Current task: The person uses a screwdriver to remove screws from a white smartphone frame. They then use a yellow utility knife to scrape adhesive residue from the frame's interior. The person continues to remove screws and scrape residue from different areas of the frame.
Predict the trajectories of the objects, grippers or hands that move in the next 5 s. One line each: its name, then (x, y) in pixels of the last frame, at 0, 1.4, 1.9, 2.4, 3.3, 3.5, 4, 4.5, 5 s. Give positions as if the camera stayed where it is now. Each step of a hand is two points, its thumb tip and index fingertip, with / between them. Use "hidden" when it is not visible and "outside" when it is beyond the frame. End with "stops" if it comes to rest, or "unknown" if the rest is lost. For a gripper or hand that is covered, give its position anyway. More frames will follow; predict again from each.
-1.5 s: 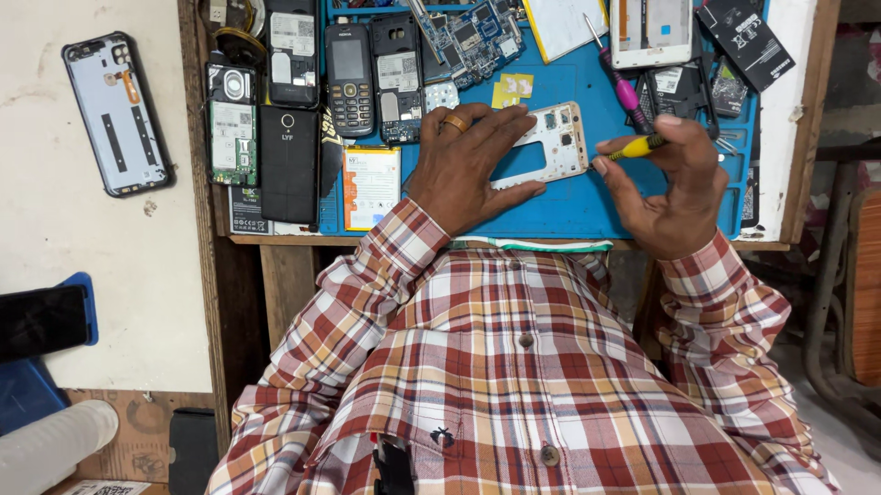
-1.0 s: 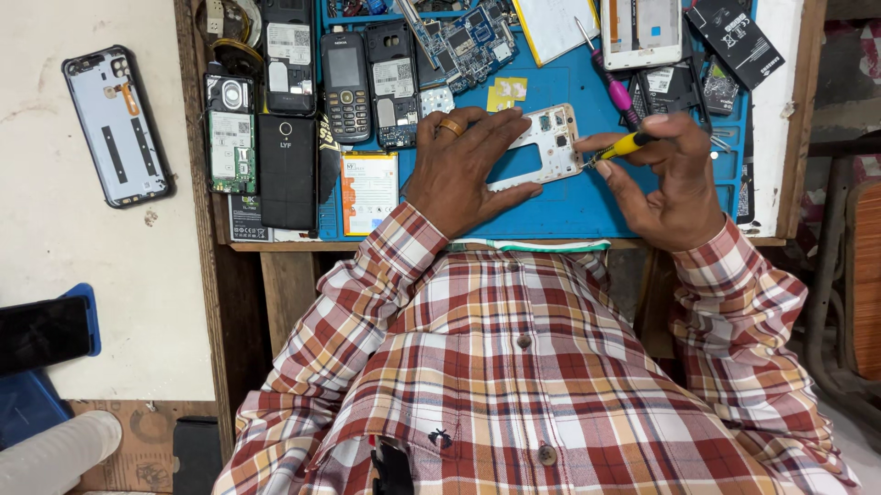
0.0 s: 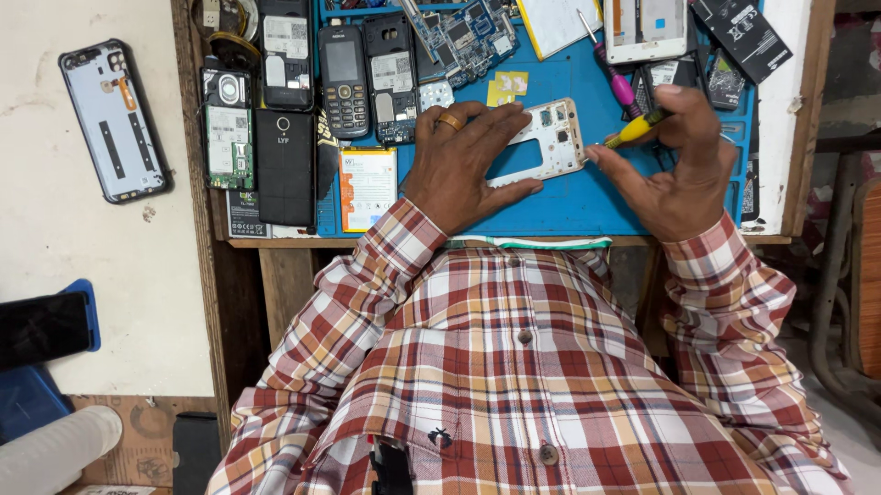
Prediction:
yellow and black screwdriver: (633, 131) (640, 145) (632, 138) (629, 139) (650, 131) (655, 130) (644, 131) (649, 135) (641, 136)
green and white toothbrush: (533, 243) (533, 243) (533, 243) (533, 243) (550, 249) (539, 249) (493, 233) (457, 203) (506, 216)
left hand: (538, 189)/(521, 117) (539, 188)/(526, 122) (619, 166)/(636, 133) (631, 175)/(621, 150) (535, 264)/(524, 241) (517, 265)/(505, 243) (402, 225)/(413, 208) (404, 225)/(408, 187) (537, 204)/(530, 194)
right hand: (595, 150)/(657, 88) (603, 178)/(664, 123) (612, 154)/(646, 109) (612, 161)/(641, 118) (615, 155)/(682, 101) (623, 150)/(693, 94) (614, 151)/(674, 96) (622, 147)/(687, 97) (619, 152)/(678, 104)

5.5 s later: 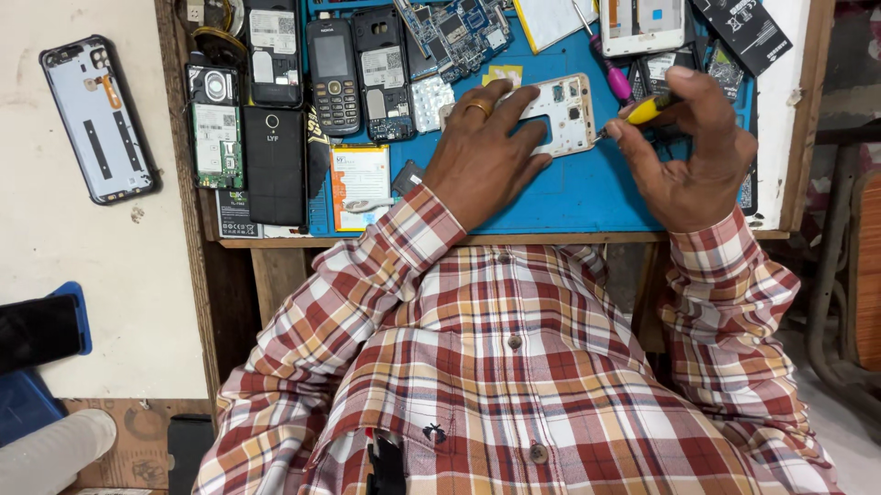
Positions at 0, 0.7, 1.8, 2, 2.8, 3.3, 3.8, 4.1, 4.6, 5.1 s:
white and gold smartphone frame: (526, 122) (540, 140) (544, 136) (547, 137) (542, 149) (536, 147) stops
yellow and black screwdriver: (644, 111) (650, 118) (659, 122) (666, 116) (708, 98) (667, 73) (641, 76) (645, 78) (652, 66) (764, 59)
left hand: (544, 161)/(533, 134) (552, 166)/(550, 129) (555, 176)/(556, 95) (555, 175)/(555, 97) (553, 204)/(566, 106) (553, 199)/(548, 109) (555, 201)/(548, 110) (551, 204)/(545, 108) stops
right hand: (616, 120)/(675, 75) (624, 118)/(680, 82) (633, 128)/(695, 87) (626, 130)/(707, 78) (657, 118)/(776, 63) (627, 95)/(720, 44) (602, 91)/(677, 44) (613, 93)/(687, 42) (611, 90)/(686, 19) (699, 105)/(853, 32)

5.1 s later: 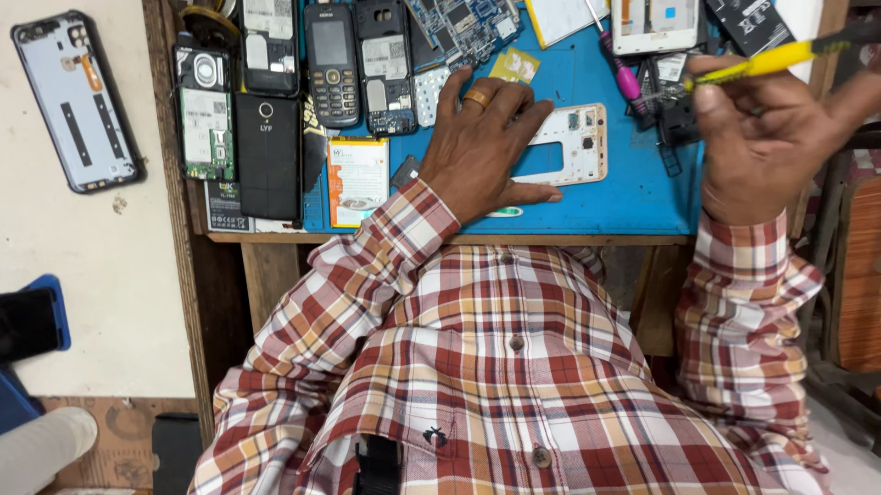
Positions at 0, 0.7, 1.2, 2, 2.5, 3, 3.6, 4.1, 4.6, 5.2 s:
white and gold smartphone frame: (542, 147) (502, 107) (502, 114) (497, 111) (514, 132) (523, 152) (525, 162) (514, 124) (506, 146) (528, 158)
yellow and black screwdriver: (776, 59) (688, 123) (639, 130) (614, 121) (569, 129) (569, 129) (569, 129) (569, 129) (620, 96) (686, 97)
left hand: (554, 203)/(544, 107) (441, 66)/(552, 89) (440, 74)/(553, 95) (432, 75)/(542, 85) (462, 91)/(539, 89) (491, 100)/(558, 119) (489, 103)/(561, 118) (496, 112)/(540, 82) (518, 195)/(517, 93) (544, 208)/(543, 121)
right hand: (707, 104)/(869, 33) (659, 143)/(717, 92) (604, 149)/(616, 121) (581, 148)/(590, 124) (574, 150)/(616, 80) (569, 144)/(584, 87) (603, 111)/(593, 107) (599, 119)/(613, 93) (624, 119)/(641, 72) (651, 111)/(755, 78)

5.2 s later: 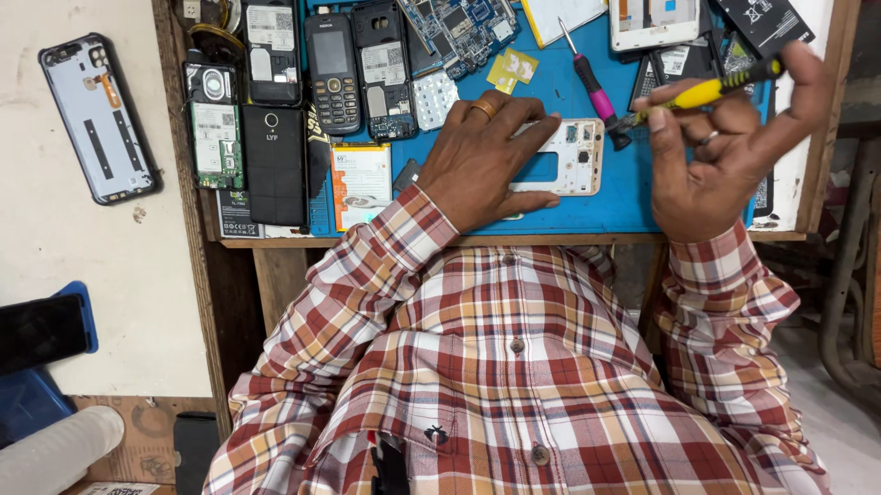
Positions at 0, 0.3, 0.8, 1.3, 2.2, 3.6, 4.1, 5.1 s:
white and gold smartphone frame: (537, 157) (538, 158) (537, 156) (536, 156) (537, 155) (535, 158) (536, 156) (537, 135)
yellow and black screwdriver: (697, 95) (708, 83) (666, 80) (658, 82) (645, 86) (634, 83) (630, 83) (673, 101)
left hand: (553, 207)/(552, 119) (551, 208)/(547, 114) (554, 206)/(530, 117) (552, 207)/(529, 117) (552, 205)/(530, 114) (549, 209)/(529, 117) (550, 208)/(527, 117) (558, 179)/(526, 91)
right hand: (661, 109)/(769, 74) (677, 98)/(776, 58) (646, 101)/(733, 51) (639, 96)/(724, 46) (619, 110)/(707, 54) (613, 107)/(698, 37) (613, 105)/(683, 40) (642, 129)/(739, 60)

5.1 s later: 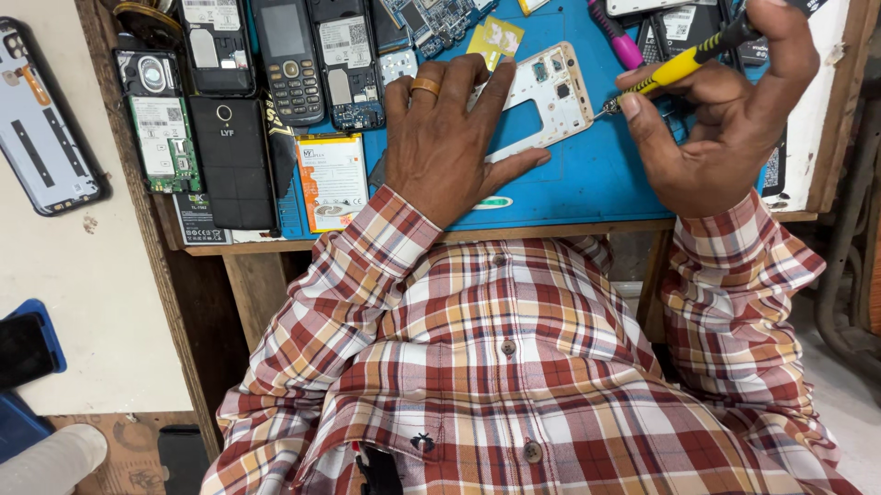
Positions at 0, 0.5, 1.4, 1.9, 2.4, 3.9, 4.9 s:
white and gold smartphone frame: (520, 110) (521, 110) (519, 108) (518, 110) (508, 121) (501, 139) (501, 138)
yellow and black screwdriver: (674, 69) (663, 80) (654, 85) (661, 83) (672, 96) (549, 51) (530, 62)
left hand: (546, 159)/(505, 60) (546, 160)/(506, 62) (544, 161)/(504, 63) (532, 174)/(494, 63) (475, 205)/(432, 112) (488, 201)/(462, 109) (490, 201)/(461, 110)
right hand: (637, 98)/(753, 16) (626, 105)/(738, 28) (612, 102)/(712, 36) (613, 102)/(731, 31) (628, 119)/(736, 70) (530, 81)/(570, 6) (508, 83)/(553, 13)

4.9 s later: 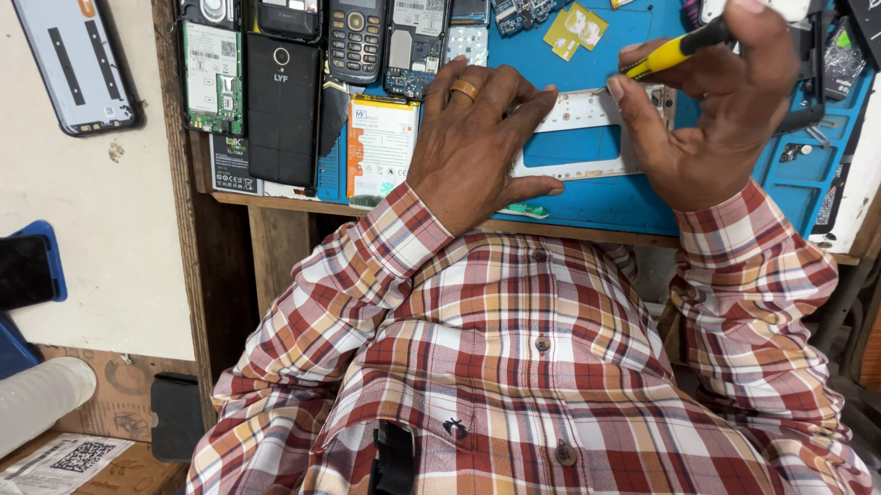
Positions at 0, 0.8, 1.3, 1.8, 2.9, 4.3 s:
yellow and black screwdriver: (666, 56) (662, 54) (669, 49) (653, 40) (638, 43) (622, 45)
left hand: (558, 197)/(550, 96) (558, 200)/(552, 97) (560, 200)/(552, 70) (556, 197)/(531, 96) stops
right hand: (620, 76)/(734, 6) (616, 79)/(715, 7) (626, 75)/outside (609, 78)/outside (590, 66)/outside (590, 85)/outside

